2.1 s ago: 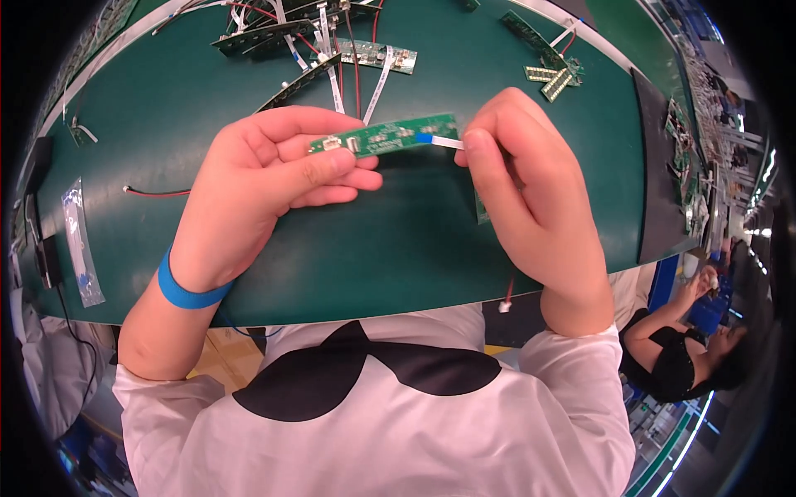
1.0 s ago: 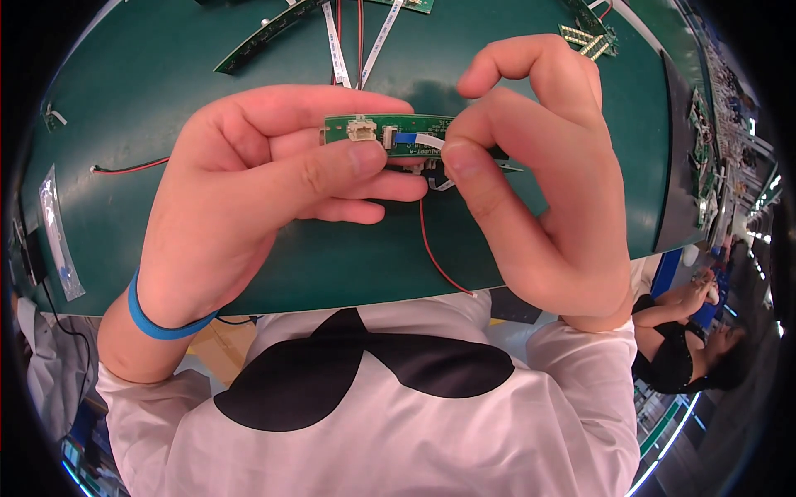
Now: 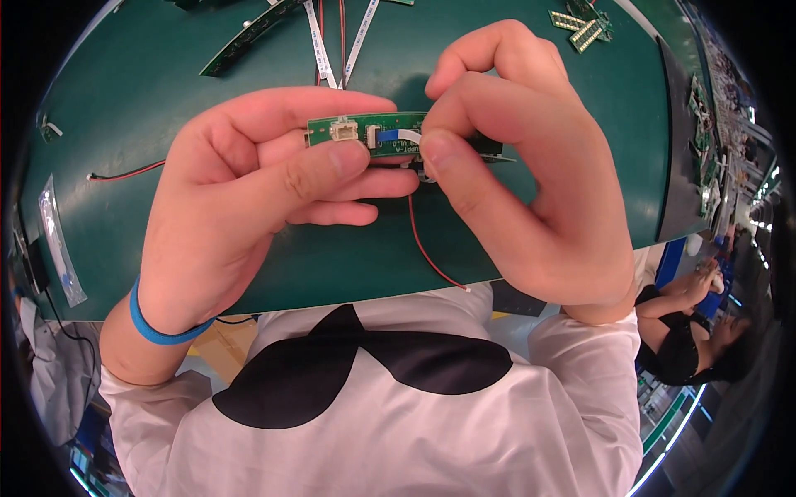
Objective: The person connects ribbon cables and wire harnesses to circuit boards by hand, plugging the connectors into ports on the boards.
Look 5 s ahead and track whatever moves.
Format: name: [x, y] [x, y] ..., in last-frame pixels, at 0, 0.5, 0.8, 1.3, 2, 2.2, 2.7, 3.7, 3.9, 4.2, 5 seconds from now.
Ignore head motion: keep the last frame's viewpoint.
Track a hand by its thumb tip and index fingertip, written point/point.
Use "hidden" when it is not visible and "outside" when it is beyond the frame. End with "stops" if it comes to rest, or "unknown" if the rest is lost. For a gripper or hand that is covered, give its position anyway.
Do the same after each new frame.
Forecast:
long green LED board with USB-C port: hidden [402, 134] [404, 131] [421, 138] [417, 142] [419, 142] [413, 134] [257, 62] [274, 91] [261, 83] [235, 99]
green board with ribbon cable and red wire: [460, 162] [464, 161] [465, 161] [461, 161] hidden hidden hidden [408, 172] [415, 184] [343, 135] [373, 181]
right hand: [444, 155]/[447, 156] [432, 153]/[438, 149] [423, 158]/[441, 150] [428, 156]/[447, 134] [410, 155]/[443, 150] [406, 152]/[445, 149] [420, 143]/[441, 157] [593, 145]/[541, 97] [629, 158]/[577, 94] [469, 225]/[404, 172] [480, 136]/[456, 90]

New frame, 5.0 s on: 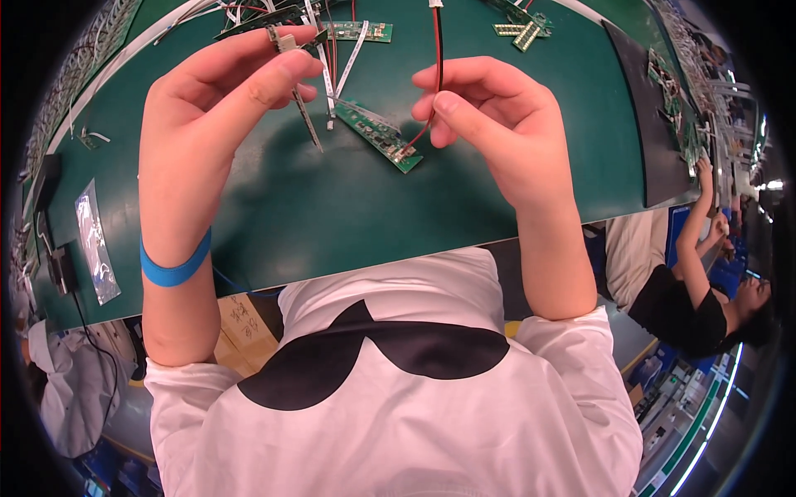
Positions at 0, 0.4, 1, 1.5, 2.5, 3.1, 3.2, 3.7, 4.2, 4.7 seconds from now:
long green LED board with USB-C port: [298, 93] [288, 100] [325, 104] [254, 83] [237, 73] [253, 64] [260, 71] [304, 113] [301, 111] [309, 115]
green board with ribbon cable and red wire: [379, 137] [327, 142] [331, 164] [335, 180] [372, 128] [322, 118] [315, 104] hidden hidden hidden
left hand: [284, 62]/[305, 37] [284, 73]/[311, 38] [326, 136]/[387, 79] [240, 111]/[284, 47] [219, 105]/[248, 22] [209, 52]/[248, 20] [212, 52]/[254, 21] [294, 122]/[309, 68] [301, 130]/[311, 72] [314, 155]/[320, 85]
right hand: [437, 104]/[420, 84] [409, 133]/[376, 100] [327, 153]/[330, 128] [326, 128]/[326, 130] [378, 76]/[384, 98] outside/[347, 3] outside/[351, 21] [352, 92]/[345, 81] [353, 112]/[346, 86] [354, 132]/[348, 98]

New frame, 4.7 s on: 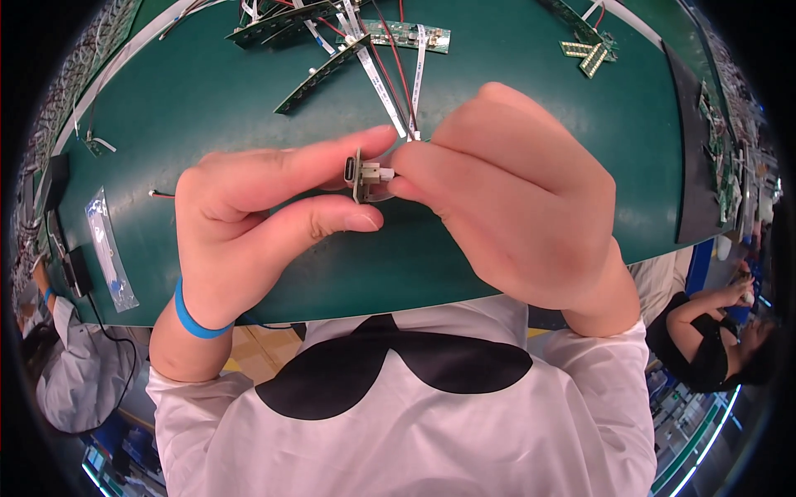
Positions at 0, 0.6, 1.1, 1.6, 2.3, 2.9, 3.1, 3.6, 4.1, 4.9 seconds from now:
long green LED board with USB-C port: [359, 179] [373, 188] [427, 340] [674, 171] [723, 154] hidden hidden hidden hidden hidden
green board with ribbon cable and red wire: hidden hidden [483, 169] [634, 243] [708, 180] stops
green board with ribbon cable and red wire: [570, 19] [570, 19] [570, 19] [570, 19] [570, 19] [579, 17] [578, 106] [446, 262] [475, 217] [498, 189]
green board with ribbon cable only: [409, 36] [409, 36] [409, 36] [409, 36] [409, 36] [409, 36] [409, 36] [409, 36] [426, 47] [454, 55]
left hand: [367, 233]/[372, 134] [375, 220]/[402, 141] [433, 379]/[468, 258] [428, 196]/[429, 101] [442, 150]/[452, 94] [412, 149]/[417, 122] [372, 116]/[391, 145] [422, 182]/[450, 175] [462, 179]/[472, 167] [497, 218]/[480, 147]
right hand: [414, 204]/[414, 170] [411, 195]/[421, 179] [477, 321]/[508, 276] [692, 208]/[661, 180] [714, 153]/[716, 163] [587, 38]/[592, 23] [603, 112]/[618, 90] [501, 221]/[474, 222] [459, 60]/[464, 31] [580, 55]/[611, 49]

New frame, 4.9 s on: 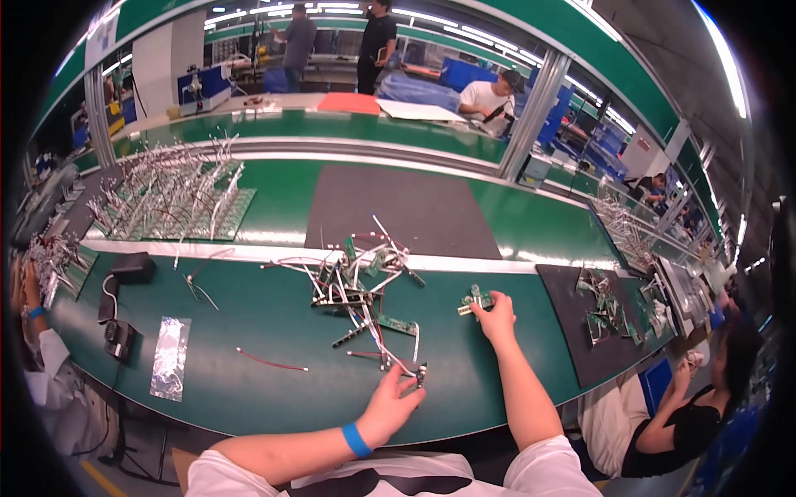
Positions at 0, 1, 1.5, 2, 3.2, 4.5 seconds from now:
green board with ribbon cable and red wire: [420, 376] [436, 347] stops
long green LED board with USB-C port: [478, 302] [411, 302] [398, 350] [399, 354] [394, 370] [371, 323]
small beige connector cap: hidden hidden hidden [378, 346] hidden [360, 340]
left hand: [423, 393]/[413, 363] [384, 349]/[393, 346] [369, 357]/[361, 335] [372, 370]/[370, 343] [356, 365]/[370, 361] [350, 329]/[352, 320]
right hand: [474, 304]/[494, 291] [427, 309]/[424, 297] [412, 353]/[405, 337] [406, 362]/[403, 352] [398, 375]/[394, 361] [422, 318]/[414, 312]

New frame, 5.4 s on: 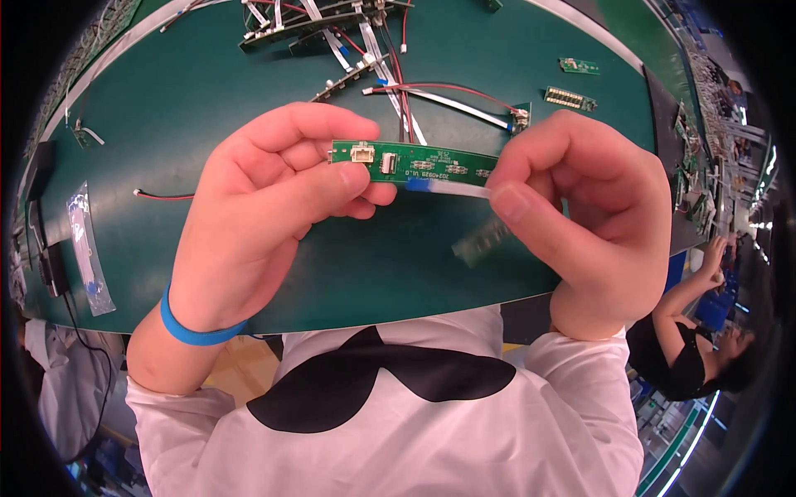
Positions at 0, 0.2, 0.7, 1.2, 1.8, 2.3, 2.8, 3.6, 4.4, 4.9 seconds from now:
green board with ribbon cable only: [485, 240] [466, 230] [429, 213] [443, 204] [439, 207] [442, 213] [438, 221] [437, 230] [439, 237] [440, 240]
long green LED board with USB-C port: [417, 168] [410, 181] [417, 181] [417, 179] [414, 177] [418, 180] [416, 184] [420, 189] [424, 188] [428, 187]
left hand: [344, 168]/[370, 124] [349, 177]/[373, 138] [371, 188]/[381, 148] [371, 187]/[376, 149] [371, 187]/[376, 149] [371, 190]/[381, 152] [370, 190]/[382, 152] [375, 193]/[384, 156] [373, 196]/[382, 148] [374, 202]/[389, 148]
right hand: [507, 207]/[510, 196] [488, 193]/[496, 180] [486, 194]/[490, 182] [486, 192]/[489, 180] [479, 190]/[485, 178] [459, 198]/[469, 181] [451, 200]/[452, 185] [441, 200]/[450, 189] [432, 198]/[444, 186] [425, 201]/[439, 188]

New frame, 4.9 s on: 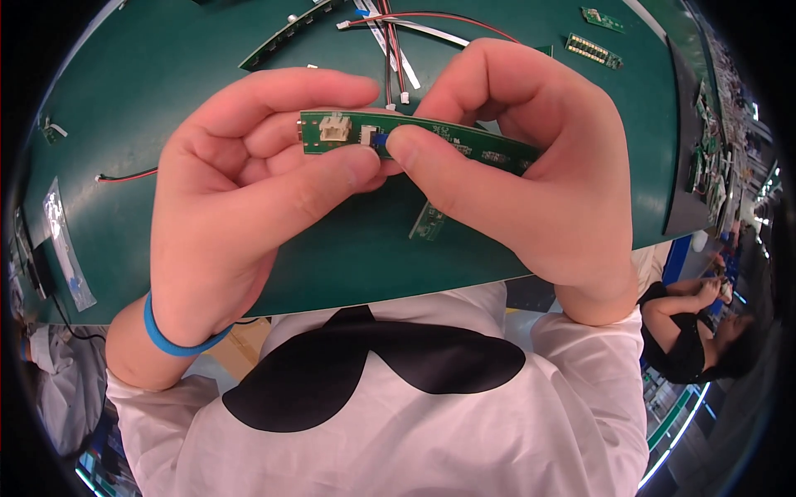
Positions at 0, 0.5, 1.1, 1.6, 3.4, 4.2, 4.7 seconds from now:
green board with ribbon cable only: [432, 214] [430, 226] [429, 225] [399, 228] hidden [209, 253] [238, 231]
long green LED board with USB-C port: [417, 138] [419, 142] [408, 130] [296, 87] [182, 301] [201, 326] [226, 305]
red and black wire harness with white plugs: [142, 174] [142, 174] [142, 174] [142, 174] [97, 190] [189, 338] [215, 315]
left hand: [339, 160]/[362, 87] [346, 167]/[393, 115] [347, 170]/[386, 107] [305, 138]/[311, 39] [204, 311]/[164, 282] [244, 403]/[188, 278] [278, 402]/[216, 260]
right hand: [414, 157]/[432, 139] [419, 154]/[441, 140] [408, 145]/[429, 138] [483, 51]/[462, 55] [108, 185]/[111, 160] [272, 296]/[211, 285] [287, 284]/[244, 279]

